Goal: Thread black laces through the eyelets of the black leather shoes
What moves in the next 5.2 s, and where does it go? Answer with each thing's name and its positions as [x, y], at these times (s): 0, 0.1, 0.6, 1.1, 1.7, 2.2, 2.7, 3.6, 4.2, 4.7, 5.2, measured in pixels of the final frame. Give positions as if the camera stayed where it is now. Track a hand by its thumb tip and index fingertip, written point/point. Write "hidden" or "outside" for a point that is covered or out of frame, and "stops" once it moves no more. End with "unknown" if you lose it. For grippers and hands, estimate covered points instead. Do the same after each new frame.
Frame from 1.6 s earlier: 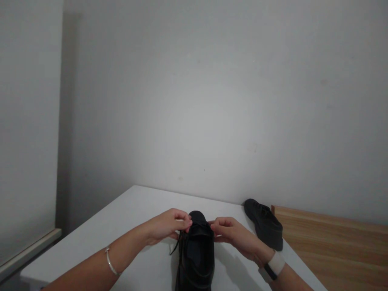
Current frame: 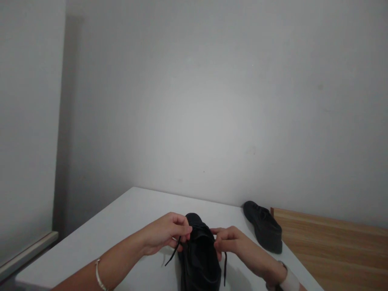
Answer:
black shoelace: [199, 230] [200, 229] [202, 231] [201, 222] [198, 231] [200, 232] [200, 233] [202, 233] [203, 227] stops
left hand: [197, 231]/[189, 236] [198, 231]/[189, 237] [208, 213]/[203, 223] [197, 216]/[197, 209] [180, 214]/[182, 214] [187, 235]/[189, 238] [189, 233]/[191, 237] [194, 232]/[199, 236] [207, 216]/[207, 216] [201, 224]/[200, 228] [208, 236]/[207, 238]
right hand: [214, 244]/[220, 260] [215, 236]/[222, 254] [204, 216]/[203, 233] [218, 211]/[214, 208] [225, 227]/[224, 227] [221, 242]/[220, 246] [215, 239]/[214, 243] [208, 234]/[206, 236] [204, 218]/[201, 220] [210, 211]/[209, 211] [201, 214]/[196, 215]

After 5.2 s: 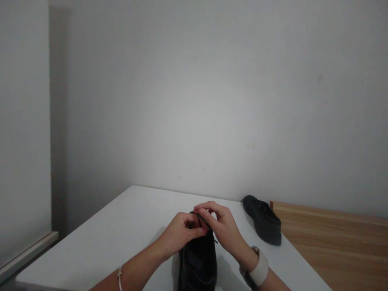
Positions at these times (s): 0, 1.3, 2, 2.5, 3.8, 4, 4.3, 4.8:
black shoelace: [203, 221] [208, 226] [207, 224] [207, 232] [205, 226] [204, 228] [202, 233] [237, 202]
left hand: [207, 231]/[207, 233] [208, 222]/[203, 220] [208, 224]/[207, 226] [205, 230]/[199, 230] [199, 227]/[205, 231] [198, 230]/[201, 237] [196, 238]/[197, 244] [185, 227]/[185, 222]
right hand: [200, 210]/[195, 211] [212, 219]/[212, 223] [207, 225]/[206, 221] [215, 238]/[215, 245] [205, 225]/[203, 228] [207, 226]/[205, 227] [207, 227]/[205, 229] [205, 248]/[201, 240]

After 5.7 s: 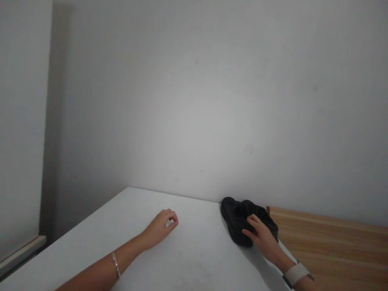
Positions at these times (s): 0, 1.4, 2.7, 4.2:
left hand: [177, 221]/[177, 225] [197, 212]/[199, 215] [201, 213]/[187, 189] [199, 212]/[191, 190]
right hand: [244, 228]/[245, 230] [188, 227]/[181, 207] [184, 221]/[188, 201] [202, 213]/[200, 196]

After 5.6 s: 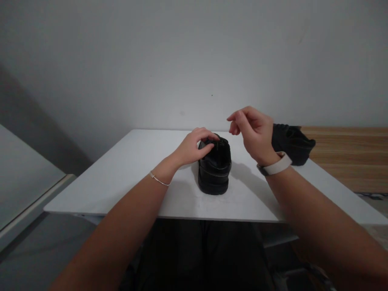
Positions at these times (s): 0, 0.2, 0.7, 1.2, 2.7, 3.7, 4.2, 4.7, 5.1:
left hand: [214, 146]/[220, 143] [212, 145]/[219, 142] [214, 144]/[217, 143] [206, 131]/[211, 140] [210, 136]/[206, 139] [203, 131]/[203, 126] [210, 142]/[207, 140] [209, 138]/[205, 142] [207, 140]/[204, 145]
right hand: [236, 117]/[226, 126] [227, 135]/[222, 136] [226, 132]/[226, 135] [232, 131]/[230, 137] [229, 137]/[229, 138] [233, 135]/[233, 131] [226, 140]/[224, 140] [226, 138]/[227, 140] [227, 139]/[228, 143]

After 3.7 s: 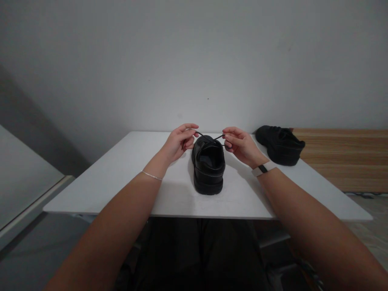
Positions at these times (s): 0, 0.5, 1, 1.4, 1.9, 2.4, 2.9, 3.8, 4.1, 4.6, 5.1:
left hand: [197, 132]/[198, 128] [204, 143]/[202, 141] [204, 140]/[200, 143] [202, 141]/[199, 146] [200, 140]/[197, 142] [197, 132]/[194, 132] [192, 132]/[198, 129] [195, 144]/[197, 140] [195, 148]/[199, 144] [200, 144]/[199, 145] [196, 140]/[195, 133]
right hand: [226, 137]/[226, 132] [220, 141]/[218, 141] [219, 139]/[221, 141] [221, 140]/[222, 144] [226, 136]/[226, 132] [229, 135]/[226, 130] [244, 128]/[229, 124] [221, 144]/[221, 144] [219, 144]/[220, 147] [220, 141]/[221, 140] [224, 140]/[224, 137]

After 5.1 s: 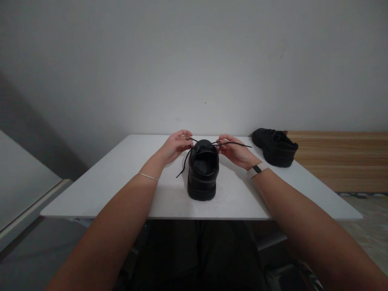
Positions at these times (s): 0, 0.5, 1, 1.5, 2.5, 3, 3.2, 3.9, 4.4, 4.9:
black shoelace: [210, 145] [207, 146] [208, 145] [209, 143] [210, 145] [211, 143] [211, 143] [206, 137] [207, 144] [208, 128]
left hand: [193, 143]/[192, 136] [197, 149]/[193, 149] [195, 151]/[192, 155] [181, 132]/[177, 137] [198, 146]/[196, 148] [200, 145]/[199, 143] [199, 147]/[199, 145] [192, 141]/[188, 135] [194, 147]/[192, 149] [178, 128]/[172, 133]
right hand: [220, 143]/[220, 140] [217, 151]/[215, 146] [225, 141]/[227, 137] [230, 137]/[232, 139] [217, 146]/[216, 148] [219, 139]/[221, 140] [219, 143]/[220, 140] [223, 138]/[227, 139] [220, 149]/[222, 150] [242, 127]/[246, 131]

